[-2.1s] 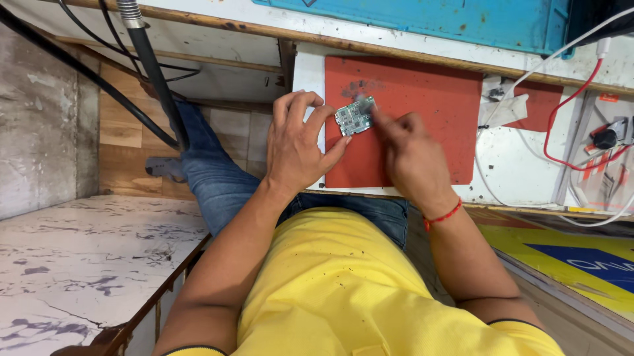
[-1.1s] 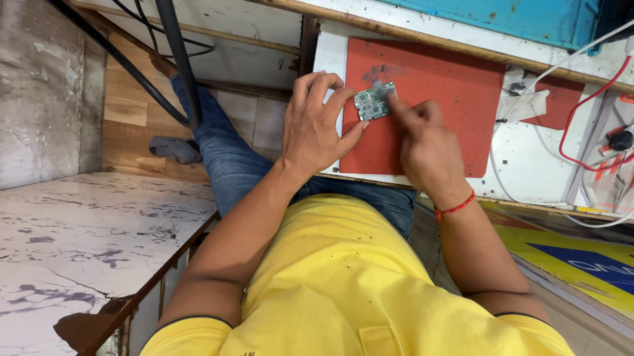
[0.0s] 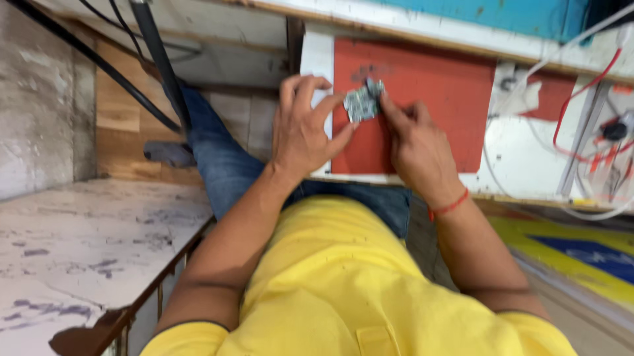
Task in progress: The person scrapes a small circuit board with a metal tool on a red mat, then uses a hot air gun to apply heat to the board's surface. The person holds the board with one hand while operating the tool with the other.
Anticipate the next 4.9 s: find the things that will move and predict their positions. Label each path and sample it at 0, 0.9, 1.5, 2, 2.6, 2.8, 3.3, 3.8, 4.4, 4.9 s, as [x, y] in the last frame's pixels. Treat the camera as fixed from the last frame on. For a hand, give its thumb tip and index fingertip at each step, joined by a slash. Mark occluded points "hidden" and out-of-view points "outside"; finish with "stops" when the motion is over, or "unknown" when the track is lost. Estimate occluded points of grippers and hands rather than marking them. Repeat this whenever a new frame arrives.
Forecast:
purple toothbrush: [390, 112] [372, 128] [383, 122] [383, 118] [389, 113] [394, 124] [391, 122] [387, 118] stops
right hand: [400, 132]/[383, 101] [394, 140]/[370, 108] [398, 135]/[379, 103] [395, 132]/[373, 99] [399, 144]/[378, 109] [398, 139]/[380, 107] [400, 139]/[383, 105] [399, 137]/[381, 99] stops

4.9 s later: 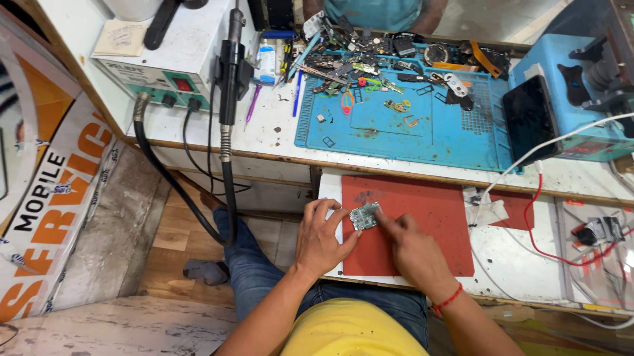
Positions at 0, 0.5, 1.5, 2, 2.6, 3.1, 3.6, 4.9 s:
purple toothbrush: [386, 225] [389, 224] [384, 227] [384, 223] [376, 231] [432, 207] [458, 199] [458, 199]
black hot air gun with hose: [230, 83] [230, 83] hidden hidden hidden hidden [227, 137] [305, 243]
left hand: [357, 234]/[348, 214] [356, 235]/[348, 213] [356, 234]/[349, 213] [356, 234]/[348, 213] [354, 234]/[347, 214] [258, 158]/[227, 151] [243, 137]/[236, 134] [327, 231]/[326, 221]
right hand: [397, 242]/[375, 213] [394, 239]/[376, 214] [389, 241]/[373, 218] [389, 237]/[371, 214] [387, 239]/[369, 217] [438, 221]/[444, 200] [430, 217]/[443, 196] [387, 221]/[374, 202]

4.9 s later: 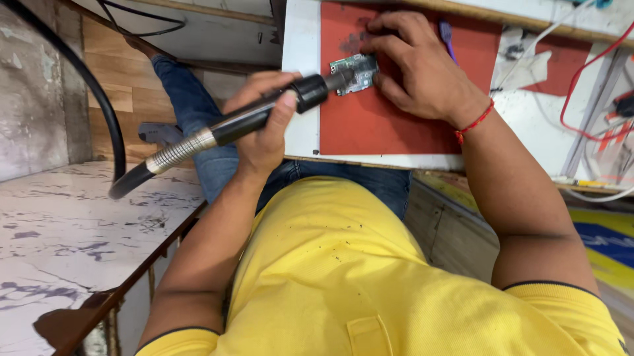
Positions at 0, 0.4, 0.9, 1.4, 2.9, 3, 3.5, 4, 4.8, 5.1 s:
small green circuit board: [353, 74] [385, 71] [383, 70] [378, 64] stops
black hot air gun with hose: [263, 111] [285, 111] [303, 132] [306, 123] [308, 118] [310, 120] [300, 120] [299, 119] [311, 127] [303, 120]
left hand: [292, 96]/[290, 79] [319, 91]/[313, 72] [344, 119]/[338, 96] [344, 111]/[334, 83] [346, 108]/[335, 79] [346, 109]/[336, 82] [336, 106]/[322, 78] [334, 102]/[320, 78] [349, 117]/[341, 89] [341, 112]/[330, 84]
right hand: [382, 78]/[366, 46] [407, 79]/[400, 49] [412, 73]/[402, 53] [403, 68]/[397, 44] [406, 66]/[400, 38] [405, 63]/[399, 35] [404, 67]/[396, 40] [405, 66]/[399, 44] [404, 63]/[396, 36] [407, 64]/[399, 38]

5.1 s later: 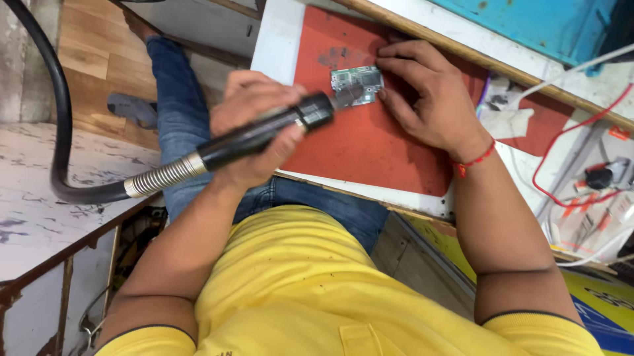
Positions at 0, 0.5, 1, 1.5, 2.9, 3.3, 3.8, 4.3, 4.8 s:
left hand: [301, 135]/[293, 101] [298, 126]/[292, 97] [299, 125]/[289, 102] [298, 122]/[288, 93] [299, 119]/[288, 92] [302, 133]/[295, 102] [298, 118]/[287, 93] [301, 120]/[290, 92] [304, 133]/[295, 101]

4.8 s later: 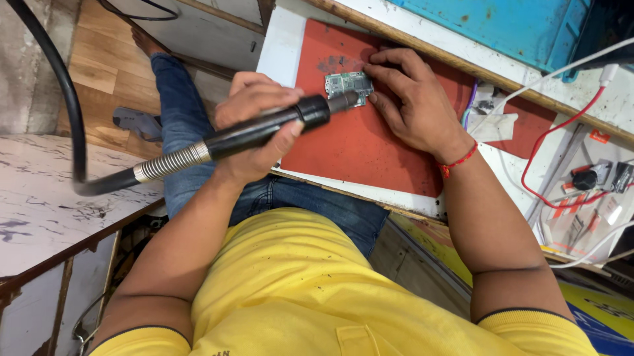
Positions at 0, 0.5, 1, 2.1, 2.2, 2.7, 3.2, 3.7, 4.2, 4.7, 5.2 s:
black hot air gun with hose: [258, 130] [256, 133] [263, 131] [264, 132] [258, 128] [257, 123] [257, 128] [257, 123] [250, 117] [256, 123] [258, 127]
left hand: [305, 128]/[296, 100] [299, 126]/[296, 103] [305, 125]/[298, 101] [305, 127]/[300, 104] [304, 123]/[296, 100] [302, 113]/[293, 88] [302, 125]/[295, 97] [297, 118]/[291, 90] [289, 105]/[280, 80] [300, 117]/[293, 91] [305, 125]/[298, 97]

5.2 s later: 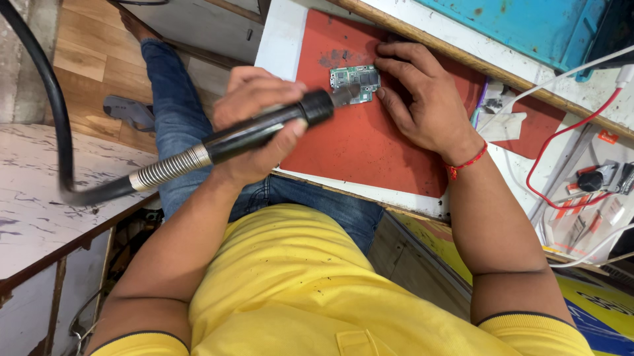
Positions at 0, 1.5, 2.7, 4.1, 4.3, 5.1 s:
small green circuit board: [355, 84] [369, 82] [358, 80] stops
left hand: [307, 127]/[300, 98] [296, 114]/[286, 88] [298, 123]/[289, 93] [309, 134]/[301, 104] [305, 125]/[296, 97] [308, 130]/[301, 103]

